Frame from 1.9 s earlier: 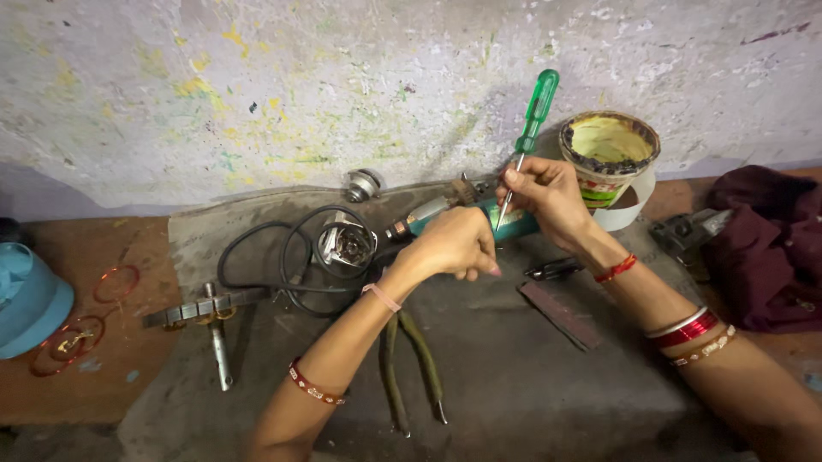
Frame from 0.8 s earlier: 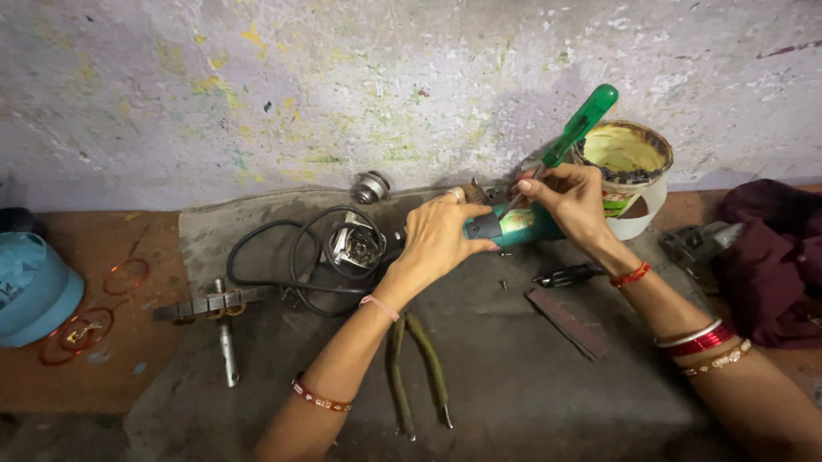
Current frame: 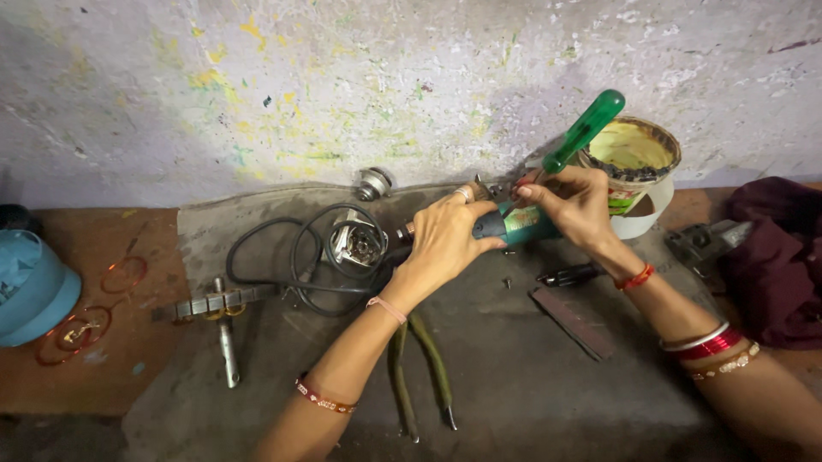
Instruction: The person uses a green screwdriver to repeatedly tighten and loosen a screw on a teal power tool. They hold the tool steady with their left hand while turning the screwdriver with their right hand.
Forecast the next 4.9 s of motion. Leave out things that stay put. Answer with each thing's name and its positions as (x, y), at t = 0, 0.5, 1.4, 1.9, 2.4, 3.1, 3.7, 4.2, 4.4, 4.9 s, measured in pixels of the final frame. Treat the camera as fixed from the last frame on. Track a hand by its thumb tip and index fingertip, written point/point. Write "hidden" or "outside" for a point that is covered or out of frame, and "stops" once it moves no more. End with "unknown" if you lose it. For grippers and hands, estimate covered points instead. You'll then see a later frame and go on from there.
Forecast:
green-handled screwdriver: (563, 155) (566, 144) (570, 145) (590, 139) (581, 142) stops
small dark cover plate: (488, 225) (490, 225) (491, 223) (494, 225) (498, 222) (496, 223) (500, 221) (468, 228) (450, 269) (462, 288)
left hand: (501, 247)/(492, 207) (503, 246)/(493, 205) (505, 237)/(493, 205) (505, 251)/(492, 209) (507, 237)/(493, 201) (501, 243)/(497, 206) (506, 232)/(503, 203) (476, 215)/(463, 207) (463, 257)/(451, 251) (472, 269)/(457, 267)
right hand: (525, 190)/(524, 185) (531, 182)/(526, 180) (526, 186)/(531, 178) (542, 173)/(547, 167) (535, 177)/(540, 171) stops

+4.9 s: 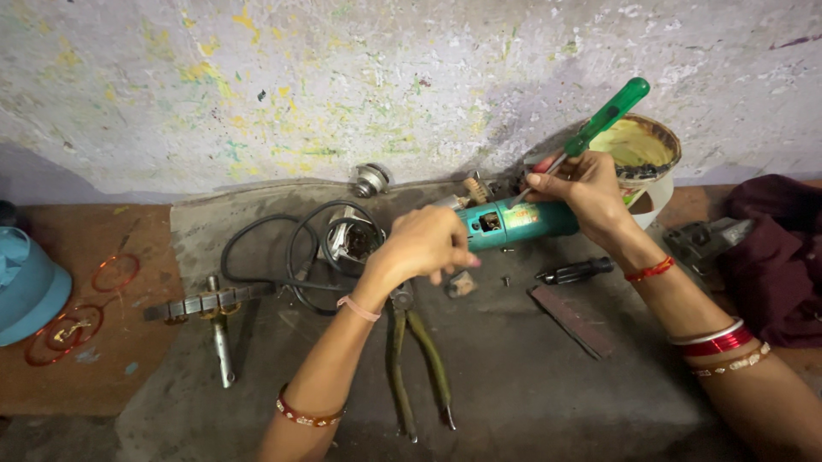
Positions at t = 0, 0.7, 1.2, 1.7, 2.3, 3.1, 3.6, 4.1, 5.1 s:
green-handled screwdriver: (579, 142) (556, 156) (572, 160) (565, 168) (567, 157) (563, 171) (549, 186) (566, 176) (567, 169)
teal power tool with black cord: (503, 225) (503, 226) (503, 228) (501, 229) (502, 228) (506, 242) (506, 246) (504, 229) (501, 229)
left hand: (470, 268)/(455, 266) (485, 257)/(481, 203) (485, 259)/(483, 203) (485, 258)/(480, 202) (484, 258)/(493, 205) (475, 272)/(481, 215) (462, 271)/(483, 206) (473, 264)/(471, 211) (473, 268)/(471, 213)
right hand: (534, 178)/(541, 172) (512, 199)/(521, 191) (519, 190)/(528, 184) (510, 201)/(520, 196) (516, 191)/(527, 184) (512, 212)/(522, 204) (511, 221)/(516, 215) (520, 204)/(530, 209) (531, 190)/(534, 198)

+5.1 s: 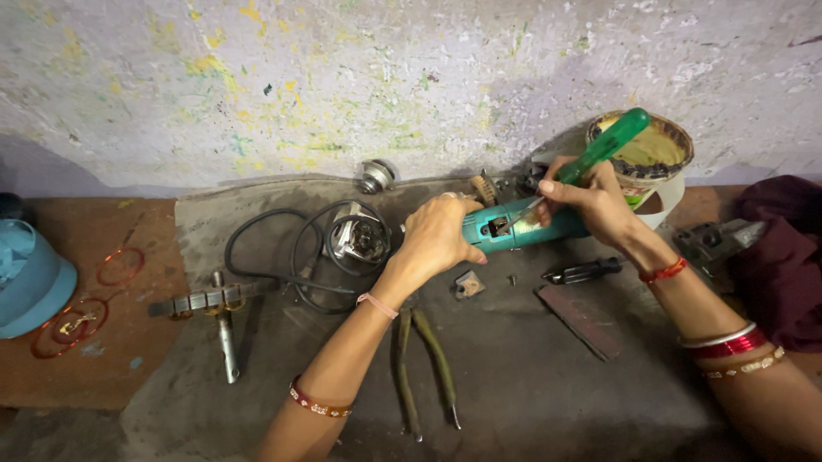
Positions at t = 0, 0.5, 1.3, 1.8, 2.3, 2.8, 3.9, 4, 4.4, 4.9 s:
green-handled screwdriver: (581, 164) (600, 160) (578, 192) (550, 215) (534, 237) (563, 193) (555, 204) (554, 203) (551, 203) (571, 185)
left hand: (482, 264)/(481, 208) (483, 263)/(481, 206) (487, 252)/(471, 203) (490, 248)/(470, 209) (486, 251)/(470, 210) (484, 262)/(477, 203) stops
right hand: (543, 186)/(546, 194) (553, 177)/(561, 185) (531, 203)/(535, 199) (511, 220)/(516, 214) (513, 228)/(522, 226) (515, 205)/(524, 206) (513, 215)/(519, 212) (516, 210)/(521, 208) (515, 212)/(519, 208) (527, 195)/(534, 194)

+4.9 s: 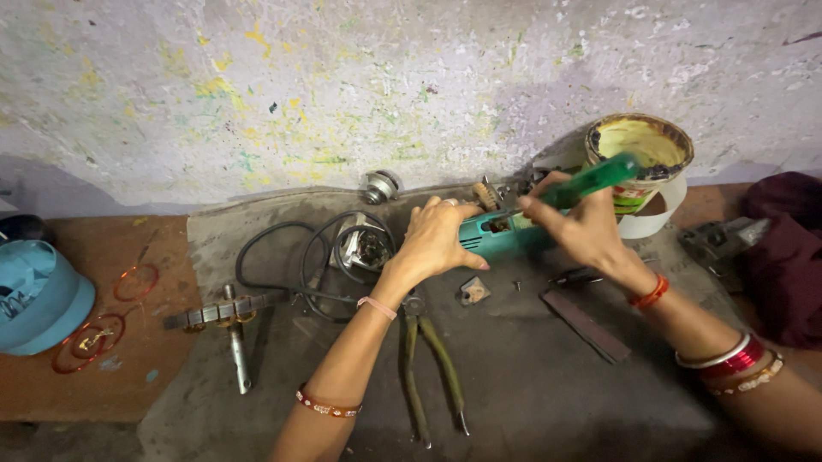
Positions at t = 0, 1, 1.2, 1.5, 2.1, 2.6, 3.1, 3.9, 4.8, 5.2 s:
green-handled screwdriver: (568, 191) (547, 219) (553, 209) (542, 216) (544, 213) (571, 188) (554, 223) (588, 185) stops
left hand: (484, 271)/(480, 211) (478, 274)/(484, 216) (478, 277)/(483, 212) (477, 277)/(482, 208) (479, 274)/(491, 214) (481, 274)/(494, 216) (482, 270)/(493, 214) (489, 262)/(481, 210) (499, 252)/(491, 234) (500, 245)/(492, 229)
right hand: (524, 202)/(531, 201) (507, 246)/(514, 242) (517, 236)/(523, 231) (509, 243)/(518, 239) (506, 243)/(515, 240) (530, 224)/(536, 221) (521, 247)/(525, 239) (542, 211)/(542, 208) (547, 215)/(538, 209) (548, 201)/(543, 209)

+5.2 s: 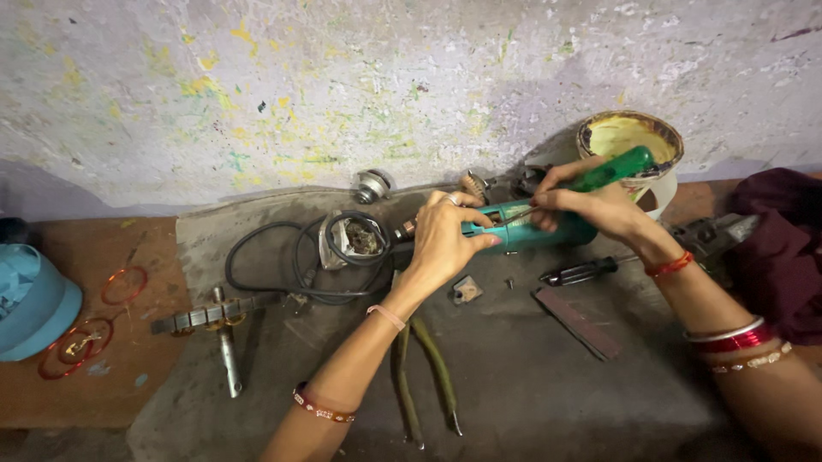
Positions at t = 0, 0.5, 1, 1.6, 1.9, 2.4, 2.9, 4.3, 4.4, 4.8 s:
green-handled screwdriver: (581, 185) (606, 171) (594, 177) (585, 179) (579, 180) (574, 198) (571, 201) (553, 270) (551, 273) (555, 280)
left hand: (496, 242)/(488, 226) (491, 225)/(486, 219) (492, 224)/(483, 225) (488, 219)/(484, 219) (481, 221)/(482, 220) (489, 222)/(485, 219) (488, 223)/(482, 219) (487, 229)/(490, 214) stops
right hand: (542, 197)/(538, 205) (577, 174)/(571, 184) (563, 183)/(559, 193) (555, 184)/(553, 194) (551, 191)/(540, 187) (555, 230)/(545, 223) (530, 228)/(521, 213) (515, 235)/(509, 223) (514, 238)/(507, 222) (520, 235)/(513, 223)

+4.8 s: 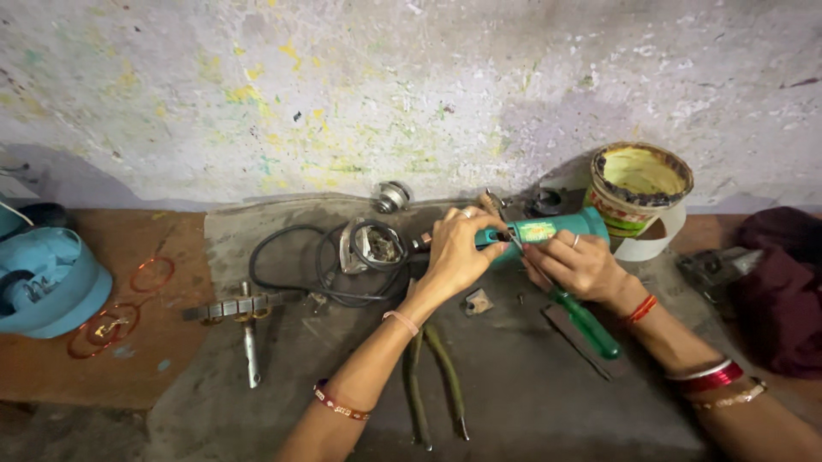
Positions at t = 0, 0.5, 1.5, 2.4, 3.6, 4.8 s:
green-handled screwdriver: (565, 302) (567, 301) (586, 294) (602, 261) (604, 247) (596, 229)
right hand: (533, 256)/(528, 245) (531, 256)/(524, 245) (540, 251)/(537, 245) (546, 233)/(544, 232) (539, 246)/(539, 239) (538, 230)/(533, 227)

